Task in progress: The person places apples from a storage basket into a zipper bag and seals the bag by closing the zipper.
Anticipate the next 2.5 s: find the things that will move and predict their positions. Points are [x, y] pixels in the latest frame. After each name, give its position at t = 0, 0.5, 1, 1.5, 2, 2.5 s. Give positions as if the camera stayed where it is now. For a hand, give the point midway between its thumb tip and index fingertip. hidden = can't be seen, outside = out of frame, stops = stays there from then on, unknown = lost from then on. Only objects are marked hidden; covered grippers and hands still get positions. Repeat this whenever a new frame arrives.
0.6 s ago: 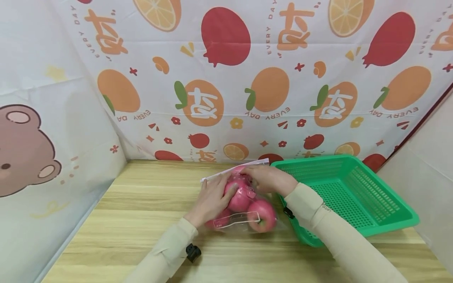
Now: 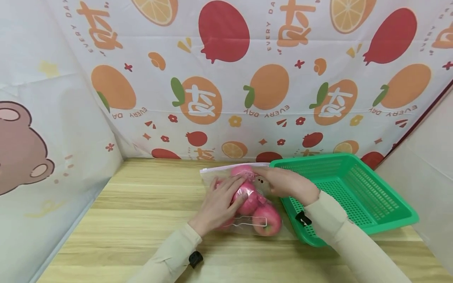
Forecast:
left hand: [235, 187] [220, 187] [199, 201] [198, 219] [194, 219] [193, 216]
right hand: [247, 182] [260, 209] [262, 224] [262, 220] [238, 206] [237, 207]

